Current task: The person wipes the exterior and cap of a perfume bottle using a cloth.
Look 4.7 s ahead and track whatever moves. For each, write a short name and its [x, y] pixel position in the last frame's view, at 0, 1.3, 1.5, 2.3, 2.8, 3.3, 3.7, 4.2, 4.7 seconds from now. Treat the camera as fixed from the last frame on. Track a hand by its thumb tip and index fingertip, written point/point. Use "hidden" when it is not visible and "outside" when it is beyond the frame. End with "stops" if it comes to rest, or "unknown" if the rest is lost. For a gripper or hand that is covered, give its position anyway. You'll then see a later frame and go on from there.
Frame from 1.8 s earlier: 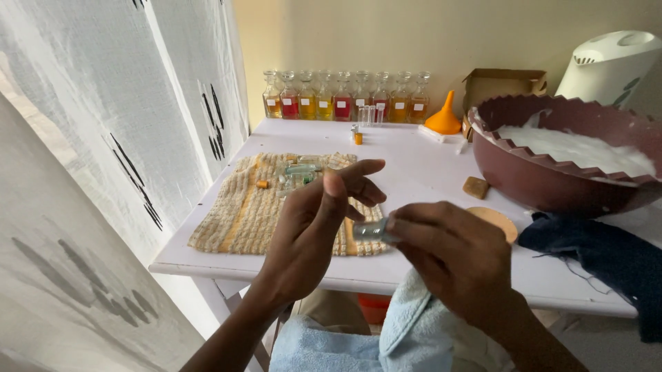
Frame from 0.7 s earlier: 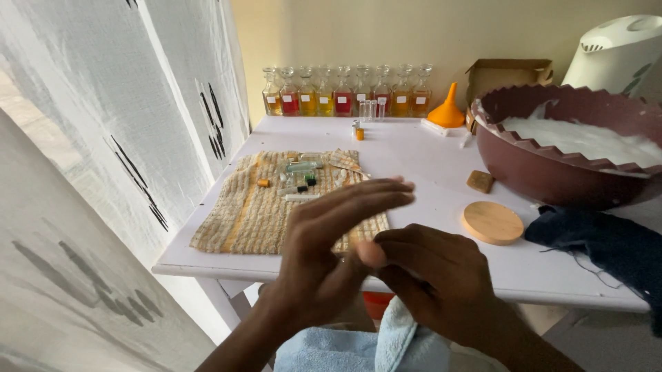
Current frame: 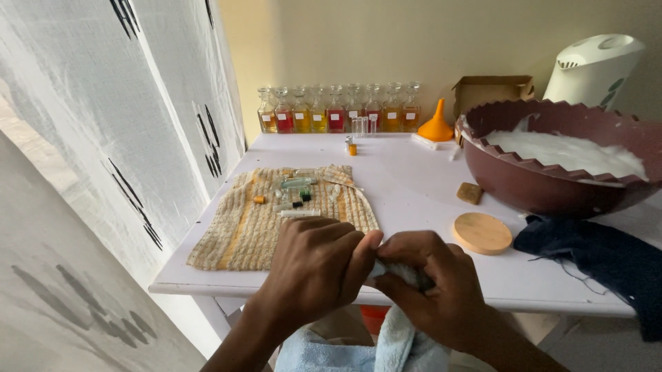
small clear glass perfume bottle: hidden hidden hidden [361, 254] [353, 254] [346, 254] [340, 255] hidden hidden
light blue cloth: [397, 339] [395, 338] [419, 329] [388, 333] [399, 339] [414, 332] [383, 331] [378, 342] [388, 332]
left hand: [376, 236]/[344, 271] [354, 242]/[334, 274] [363, 256]/[355, 277] [368, 215]/[333, 269] [365, 246]/[342, 274] [378, 257]/[361, 269] [376, 235]/[339, 264] [361, 213]/[330, 269] [354, 232]/[337, 271]
right hand: [374, 282]/[390, 249] [363, 289]/[372, 292] [361, 276]/[365, 294] [369, 262]/[370, 249] [365, 288]/[369, 287] [374, 278]/[369, 274] [362, 266]/[363, 259] [358, 270]/[359, 255] [358, 279]/[358, 275]

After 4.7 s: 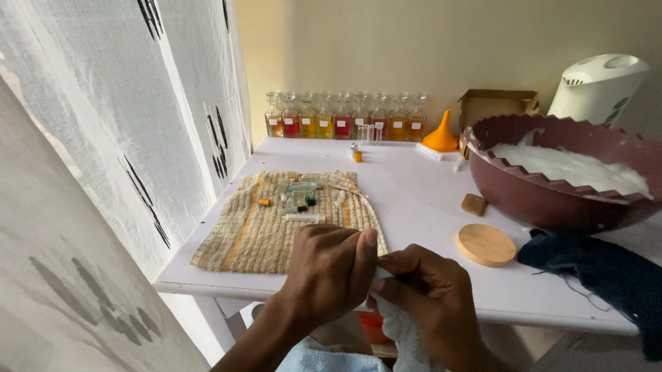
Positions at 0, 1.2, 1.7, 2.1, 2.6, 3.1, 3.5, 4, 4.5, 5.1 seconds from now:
small clear glass perfume bottle: hidden hidden [358, 252] [363, 248] [368, 242] [375, 235] [383, 240] [380, 239] [386, 237] [395, 243]
light blue cloth: [401, 336] [406, 351] [398, 343] [394, 340] [389, 323] [412, 329] [407, 331] [425, 325] [418, 331] [419, 326]
left hand: [372, 234]/[352, 272] [376, 221]/[357, 276] [368, 211]/[347, 262] [355, 220]/[351, 266] [356, 230]/[345, 262] [381, 237]/[364, 256] [393, 252]/[379, 234] [385, 251]/[382, 230] [382, 240]/[373, 257] [389, 248]/[388, 233]
right hand: [372, 282]/[371, 278] [367, 270]/[368, 258] [372, 261]/[365, 242] [367, 257]/[361, 252] [354, 266]/[351, 256] [396, 249]/[398, 237] [401, 254]/[407, 238] [394, 249]/[399, 235] [409, 255]/[412, 242] [405, 259]/[417, 250]

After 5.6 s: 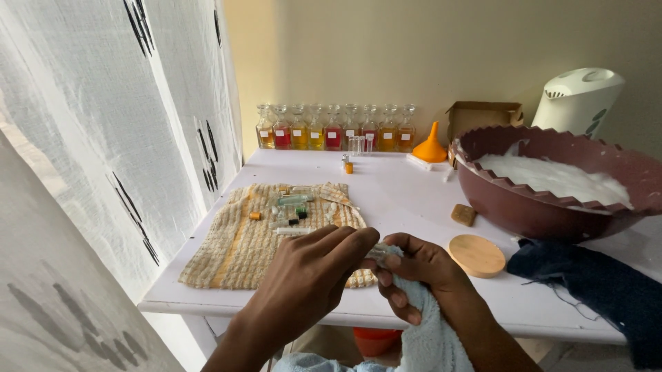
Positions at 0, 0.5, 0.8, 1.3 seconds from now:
light blue cloth: [427, 337] [412, 341] [410, 338] [417, 329]
left hand: [351, 250]/[369, 241] [374, 254]/[384, 250] [377, 259]/[390, 251] [377, 266]/[391, 252]
right hand: [390, 260]/[386, 247] [399, 268]/[400, 259] [398, 276]/[401, 264] [389, 274]/[401, 263]

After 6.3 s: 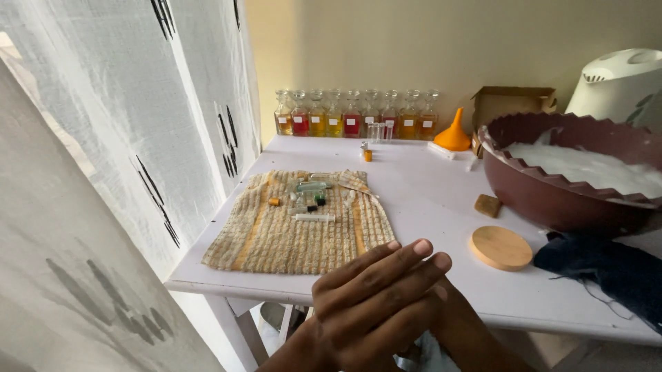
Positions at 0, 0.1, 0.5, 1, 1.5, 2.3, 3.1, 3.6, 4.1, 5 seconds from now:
small clear glass perfume bottle: hidden hidden [371, 304] [382, 293] [392, 282] [400, 249] [410, 244] [426, 252] [418, 244] [409, 234]
light blue cloth: hidden hidden [395, 362] [403, 356] [411, 349] [441, 340] [437, 331] [452, 332] [437, 330] [440, 327]
left hand: [402, 347]/[439, 302] [407, 348]/[443, 290] [369, 228]/[435, 278] [428, 344]/[457, 311] [400, 246]/[409, 249] [408, 252]/[397, 247] [411, 253]/[403, 240] [403, 249]/[419, 256] [415, 254]/[417, 239] [408, 240]/[404, 243]

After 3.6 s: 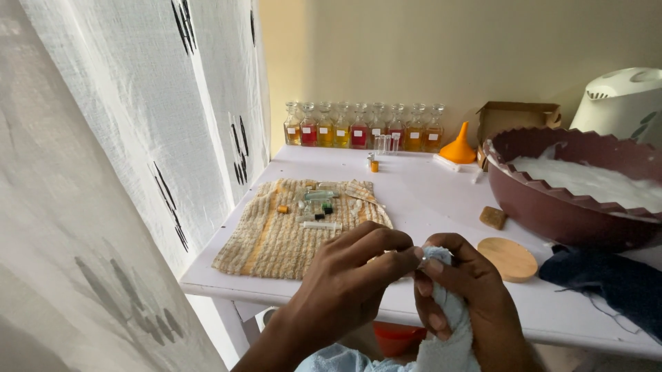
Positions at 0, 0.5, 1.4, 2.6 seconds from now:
small clear glass perfume bottle: [422, 259] [415, 251] [406, 241] [401, 237]
light blue cloth: [448, 339] [432, 336] [436, 332] [440, 332]
left hand: [400, 255]/[414, 262] [411, 260]/[413, 245] [404, 245]/[401, 249] [393, 234]/[401, 246]
right hand: [429, 266]/[430, 251] [428, 274]/[437, 249] [426, 270]/[438, 264] [411, 256]/[408, 263]

